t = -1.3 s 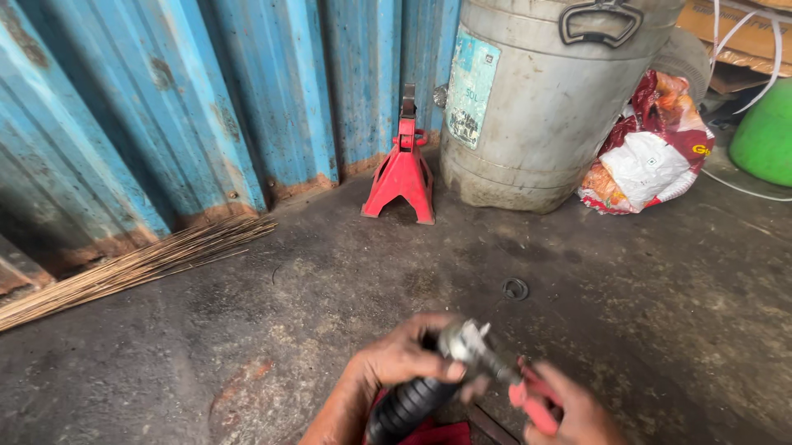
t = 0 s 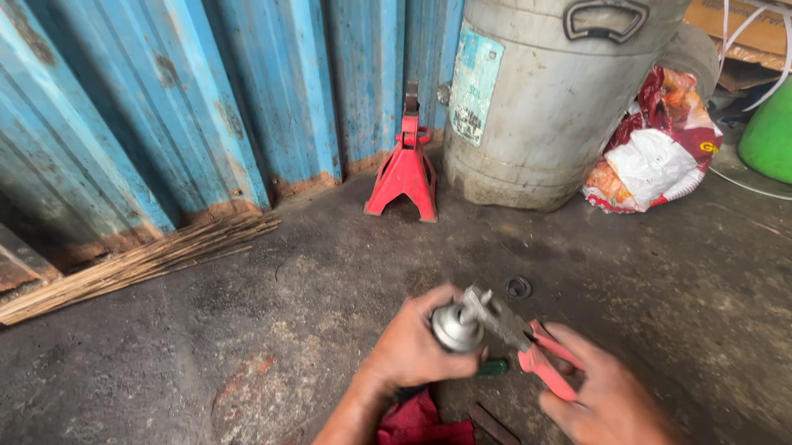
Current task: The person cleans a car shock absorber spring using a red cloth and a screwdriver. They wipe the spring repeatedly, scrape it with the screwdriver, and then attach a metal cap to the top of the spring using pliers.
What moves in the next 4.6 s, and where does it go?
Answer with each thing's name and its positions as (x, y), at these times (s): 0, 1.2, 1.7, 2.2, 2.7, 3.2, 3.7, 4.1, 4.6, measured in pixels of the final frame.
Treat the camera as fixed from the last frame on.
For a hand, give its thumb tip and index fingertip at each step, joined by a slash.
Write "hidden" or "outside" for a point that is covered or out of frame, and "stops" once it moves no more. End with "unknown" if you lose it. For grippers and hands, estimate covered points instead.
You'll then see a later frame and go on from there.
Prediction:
shock absorber with black spring and silver cap: (448, 336) (464, 336) (466, 342) (487, 357) (434, 335) (413, 357) (406, 352) (407, 349) (414, 372)
red-handled pliers: (530, 349) (566, 352) (554, 346) (555, 357) (500, 335) (472, 326) (467, 310) (464, 310) (473, 341)
left hand: (485, 355)/(478, 311) (501, 357)/(492, 326) (505, 371)/(497, 323) (511, 397)/(512, 343) (476, 360)/(471, 305) (450, 343)/(447, 311) (437, 327)/(434, 296) (431, 323)/(433, 298) (429, 355)/(442, 332)
right hand: (542, 391)/(540, 324) (580, 411)/(586, 320) (585, 404)/(566, 352) (591, 408)/(552, 333) (523, 391)/(516, 347) (505, 372)/(484, 324) (497, 357)/(473, 306) (487, 360)/(471, 254) (511, 373)/(446, 307)

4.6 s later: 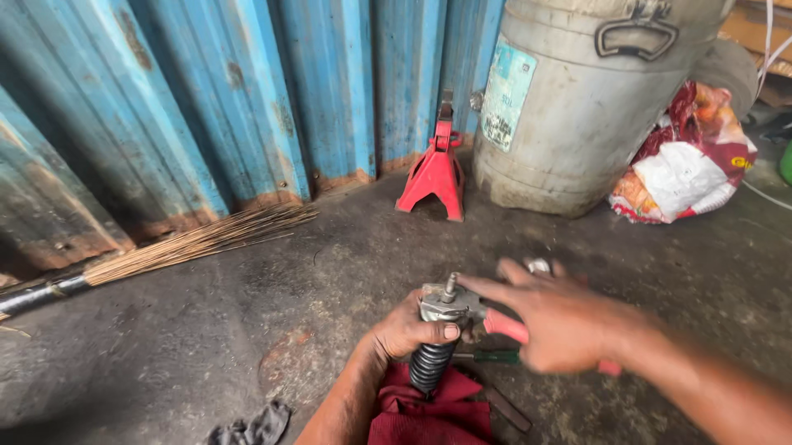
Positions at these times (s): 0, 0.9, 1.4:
shock absorber with black spring and silver cap: (434, 350) (447, 380) (425, 367)
red-handled pliers: (497, 321) (516, 368) (476, 386)
left hand: (451, 334)/(464, 310) (441, 353)/(456, 336) (411, 320)/(445, 330)
right hand: (537, 355)/(469, 285) (524, 391)/(476, 307) (466, 389)/(486, 306)

